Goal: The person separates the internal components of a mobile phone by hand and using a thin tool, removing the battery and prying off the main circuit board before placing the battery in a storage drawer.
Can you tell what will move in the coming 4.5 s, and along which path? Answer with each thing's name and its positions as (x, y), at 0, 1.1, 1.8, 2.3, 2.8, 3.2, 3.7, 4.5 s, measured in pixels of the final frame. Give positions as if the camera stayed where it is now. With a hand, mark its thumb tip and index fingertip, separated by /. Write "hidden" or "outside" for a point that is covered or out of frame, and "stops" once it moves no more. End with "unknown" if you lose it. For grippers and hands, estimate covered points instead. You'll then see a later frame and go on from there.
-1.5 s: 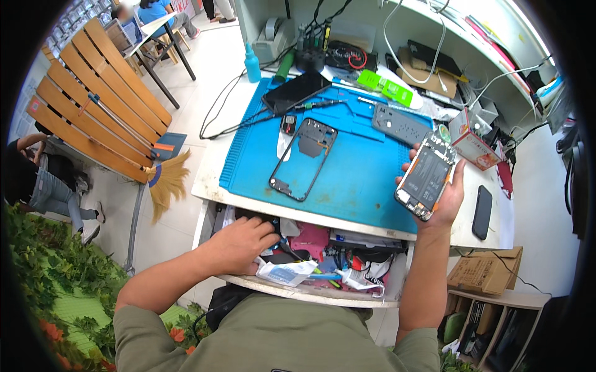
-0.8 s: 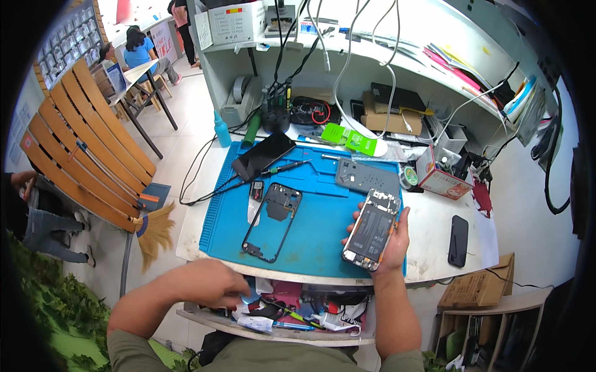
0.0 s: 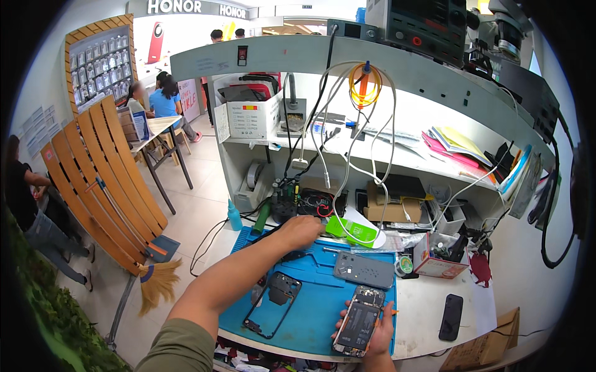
opened phone with exposed battery: (359, 321) (360, 316) (358, 312) (356, 316) (356, 316) (361, 315) (360, 314) (365, 306)
metal tweezers: hidden hidden (325, 296) (315, 332) (313, 342) (302, 312) (317, 271) (310, 269)
left hand: (315, 237)/(321, 231) (335, 238)/(340, 236) (319, 285)/(320, 279) (316, 340)/(321, 332) (316, 344)/(323, 339) (308, 312)/(309, 308) (312, 282)/(304, 279) (346, 346)/(333, 339)
right hand: (394, 303)/(351, 302) (396, 296)/(355, 294) (397, 292)/(355, 287) (399, 297)/(352, 290) (393, 298)/(353, 290) (402, 305)/(362, 288) stops

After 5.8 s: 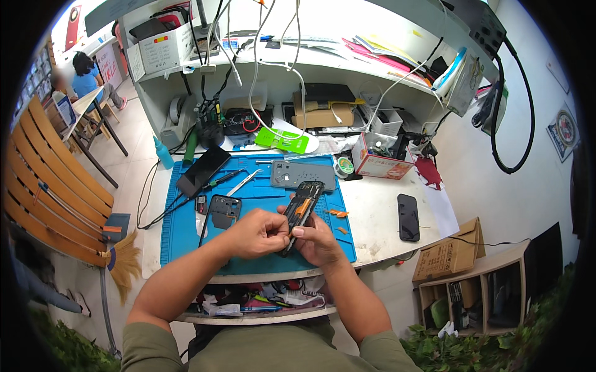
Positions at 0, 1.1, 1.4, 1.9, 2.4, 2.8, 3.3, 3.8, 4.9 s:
metal tweezers: (244, 182) (244, 182) (244, 182) (244, 182) (244, 182) (244, 182) (244, 182) (244, 182) (245, 165)
left hand: (286, 241)/(275, 242) (278, 248)/(271, 245) (275, 251)/(274, 240) (276, 250)/(275, 241) (283, 248)/(279, 242) (256, 229)/(254, 219) (260, 238)/(260, 232) (252, 226)/(252, 221) (249, 179)/(248, 171)
right hand: (296, 230)/(291, 200) (287, 241)/(312, 186) (284, 241)/(312, 186) (285, 239)/(310, 185) (298, 241)/(308, 187) (323, 230)/(305, 192) (320, 224)/(304, 197) (314, 227)/(303, 198) (316, 235)/(297, 197)

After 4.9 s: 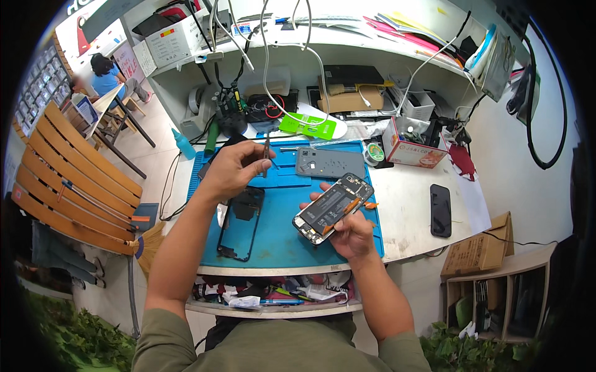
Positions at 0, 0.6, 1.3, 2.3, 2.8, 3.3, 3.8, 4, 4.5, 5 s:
opened phone with exposed battery: (333, 208) (331, 210) (331, 211) (323, 215) (328, 217) (326, 217) (327, 215) (329, 215) (322, 213) (322, 212)
metal tweezers: (266, 153) (288, 213) (284, 223) (267, 168) stops
left hand: (271, 168)/(271, 160) (294, 228)/(302, 222) (289, 234)/(297, 228) (302, 219)/(292, 211) (308, 222)/(302, 224) (306, 221)/(301, 229) (309, 225)/(296, 228) (305, 243)/(292, 236) (292, 232)/(285, 230) (294, 230)/(288, 227)
right hand: (342, 228)/(323, 186) (341, 230)/(320, 189) (336, 237)/(318, 185) (327, 239)/(309, 192) (358, 193)/(311, 202) (357, 192)/(309, 203) (363, 187)/(316, 194) (364, 189)/(315, 197) (352, 194)/(307, 196) (351, 195)/(307, 195)

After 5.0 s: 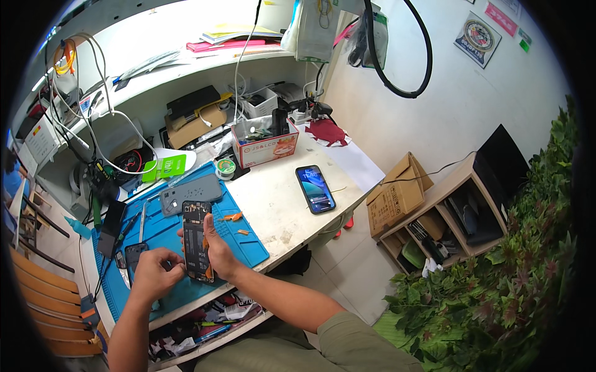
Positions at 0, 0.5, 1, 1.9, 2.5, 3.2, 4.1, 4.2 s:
left hand: (183, 267)/(179, 266) (184, 266)/(178, 267) (184, 267)/(179, 268) (186, 266)/(179, 267) (190, 266)/(181, 261) (186, 261)/(185, 261) (183, 255)/(183, 257) (181, 251)/(181, 253)
right hand: (212, 216)/(180, 232) (210, 218)/(181, 233) (207, 220)/(181, 234) (214, 214)/(183, 229) (221, 209)/(184, 226) (225, 207)/(187, 221) (231, 204)/(186, 226) (230, 205)/(185, 227)

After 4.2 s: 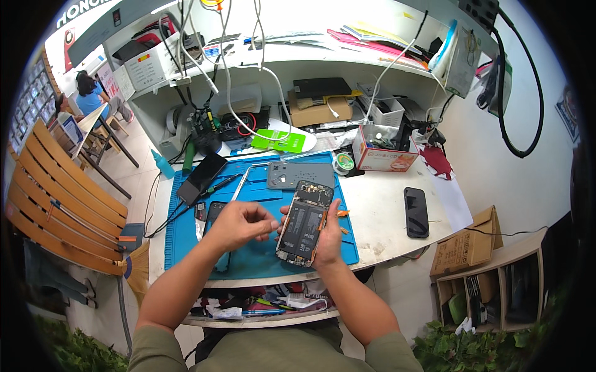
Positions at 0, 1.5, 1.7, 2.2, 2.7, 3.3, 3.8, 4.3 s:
opened phone with exposed battery: (304, 224) (296, 229) (297, 228) (296, 228) (296, 230) (299, 227) (296, 236) (305, 201)
left hand: (277, 226)/(274, 227) (281, 212)/(278, 213) (281, 214)/(277, 214) (279, 236)/(266, 233) (278, 235)/(271, 236) (280, 233)/(274, 235) (267, 238)/(260, 236) (232, 256)/(205, 210)
right hand: (342, 200)/(289, 204) (333, 201)/(281, 204) (334, 200)/(283, 202) (327, 204)/(285, 203) (320, 203)/(283, 209) (327, 200)/(290, 201) (327, 202)/(289, 205) (343, 186)/(313, 172)

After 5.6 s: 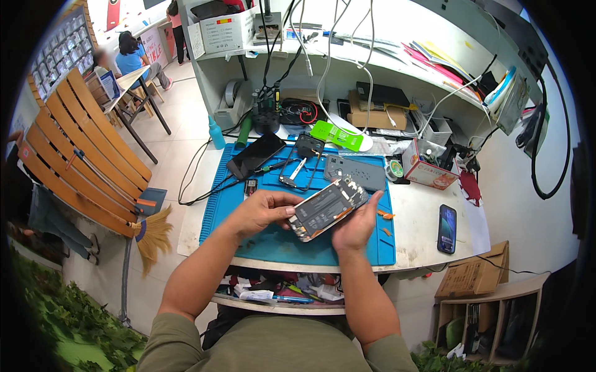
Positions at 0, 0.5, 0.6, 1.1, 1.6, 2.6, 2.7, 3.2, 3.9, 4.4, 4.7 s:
opened phone with exposed battery: (328, 208) (310, 229) (307, 227) stops
metal tweezers: (297, 170) (297, 170) (297, 170) (297, 170) (297, 170) (297, 170) (297, 170) (297, 170) (291, 159) (266, 204) (269, 203)
small black speaker module: (250, 188) (250, 188) (250, 188) (250, 188) (250, 188) (254, 191) (253, 191) (255, 209) (255, 209) hidden hidden
left hand: (297, 211)/(305, 205) (282, 211)/(284, 204) (272, 195)/(272, 188) (242, 198)/(241, 192) (269, 210)/(268, 200) (257, 205)/(240, 197) (252, 204)/(237, 196) (259, 196)/(251, 186) (292, 159)/(291, 153) (270, 206)/(265, 199) (276, 202)/(270, 198)
right hand: (379, 192)/(353, 177) (324, 215)/(335, 191) (310, 223)/(318, 196) (302, 235)/(304, 218) (299, 235)/(300, 215) (297, 243)/(299, 214) (296, 242)/(298, 214) (296, 243)/(299, 216) (287, 244)/(296, 222) (295, 241)/(298, 217) (295, 241)/(300, 217)

